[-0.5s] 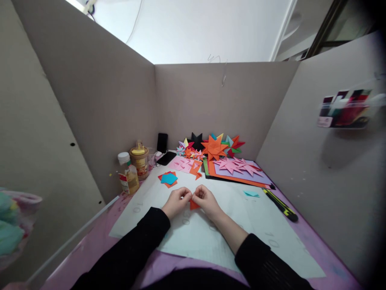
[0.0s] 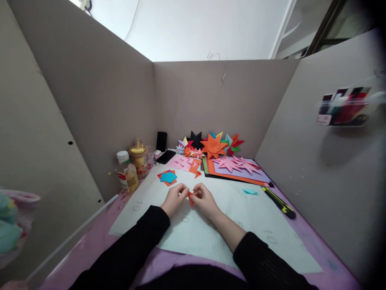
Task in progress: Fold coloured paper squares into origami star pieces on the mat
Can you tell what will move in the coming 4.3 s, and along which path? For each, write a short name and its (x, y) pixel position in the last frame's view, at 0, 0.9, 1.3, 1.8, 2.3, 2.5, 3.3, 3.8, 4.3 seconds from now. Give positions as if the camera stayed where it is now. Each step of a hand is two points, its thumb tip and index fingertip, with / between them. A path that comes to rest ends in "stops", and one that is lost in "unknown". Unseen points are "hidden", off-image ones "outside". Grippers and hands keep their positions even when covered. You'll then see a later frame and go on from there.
folded orange paper piece: (191, 198) (196, 194) (192, 186) (194, 185) (193, 187) (193, 187) (189, 187) (189, 187) (180, 184)
right hand: (192, 196)/(195, 192) (195, 195)/(196, 189) (196, 188)/(198, 186) (193, 190)/(196, 195) (192, 193)/(194, 197) (191, 193)/(194, 197) (189, 195)/(192, 200) (190, 195)/(193, 200) (190, 199)/(191, 201)

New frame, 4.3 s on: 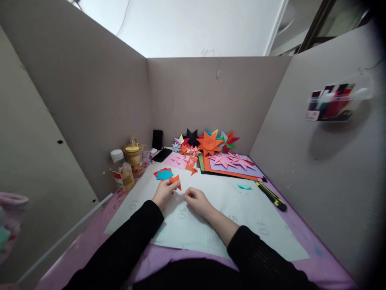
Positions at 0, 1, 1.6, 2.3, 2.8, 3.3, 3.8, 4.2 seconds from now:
folded orange paper piece: (176, 182) (186, 187) (186, 186) (186, 186) (184, 187) (185, 187) (190, 184) (184, 187)
left hand: (181, 183)/(179, 189) (185, 187)/(183, 188) (184, 187)/(182, 190) (185, 188)/(181, 184) (185, 188)/(181, 183) (186, 190)/(182, 182) (180, 185)/(176, 178) (187, 189)/(182, 194)
right hand: (186, 197)/(187, 199) (187, 190)/(189, 194) (188, 189)/(189, 194) (189, 189)/(190, 194) (187, 191)/(189, 195) (188, 192)/(189, 196) (193, 189)/(194, 193) (187, 192)/(190, 196)

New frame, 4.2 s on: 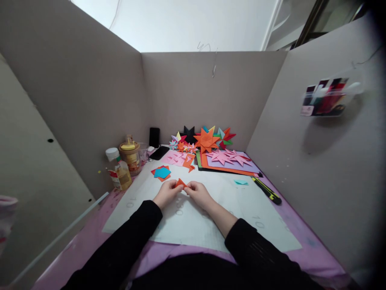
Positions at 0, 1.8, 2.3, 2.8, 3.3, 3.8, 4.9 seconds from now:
folded orange paper piece: (181, 184) (183, 182) (183, 182) (185, 182) (186, 181) (189, 183) (192, 177)
right hand: (184, 189)/(187, 193) (190, 185)/(190, 189) (191, 185)/(191, 188) (194, 180)/(195, 185) (192, 183)/(194, 185) (195, 186)/(190, 183) (194, 180)/(196, 179)

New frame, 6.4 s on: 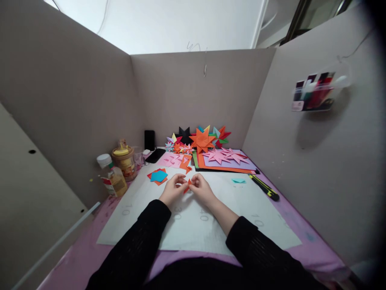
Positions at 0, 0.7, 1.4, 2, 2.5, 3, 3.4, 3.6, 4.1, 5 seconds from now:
left hand: (187, 184)/(185, 178) (186, 185)/(186, 179) (185, 183)/(185, 180) (183, 180)/(183, 178) (187, 183)/(184, 180) (186, 185)/(184, 181) (188, 184)/(185, 177) (185, 179)/(185, 180) (186, 184)/(185, 182) (188, 185)/(187, 186)
right hand: (190, 185)/(194, 181) (191, 183)/(195, 179) (192, 183)/(191, 178) (194, 178)/(192, 178) (190, 183)/(192, 182) (191, 184)/(192, 183) (190, 183)/(191, 184) (191, 183)/(191, 184) (190, 184)/(189, 185) (190, 185)/(189, 188)

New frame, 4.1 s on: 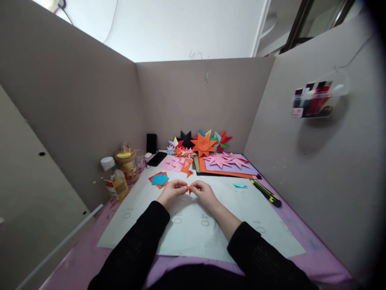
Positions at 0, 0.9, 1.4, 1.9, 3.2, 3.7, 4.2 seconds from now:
left hand: (188, 187)/(186, 185) (189, 189)/(189, 190) (189, 188)/(189, 191) (188, 186)/(187, 189) (192, 190)/(190, 194) (189, 186)/(188, 189) (185, 184)/(184, 189)
right hand: (191, 188)/(191, 189) (191, 189)/(190, 192) (192, 188)/(193, 187) (192, 186)/(194, 185) (195, 183)/(201, 183) (192, 186)/(196, 185) (191, 187)/(192, 191)

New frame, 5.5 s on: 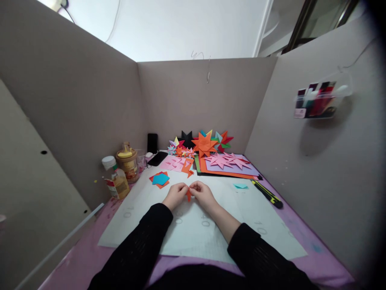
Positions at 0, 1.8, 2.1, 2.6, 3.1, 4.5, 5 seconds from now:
folded orange paper piece: (189, 194) (184, 171) stops
orange paper square: (161, 186) (161, 186) (161, 186) (158, 181) (151, 172) (171, 182) (180, 192)
red paper square: (151, 179) hidden (153, 179) (152, 178) (157, 168) hidden (162, 183)
left hand: (189, 188)/(189, 195) (161, 177)/(161, 175) (157, 180)/(153, 179) (150, 180)/(150, 175) (148, 174)/(147, 171) (176, 182)/(175, 180) (184, 193)/(183, 189)

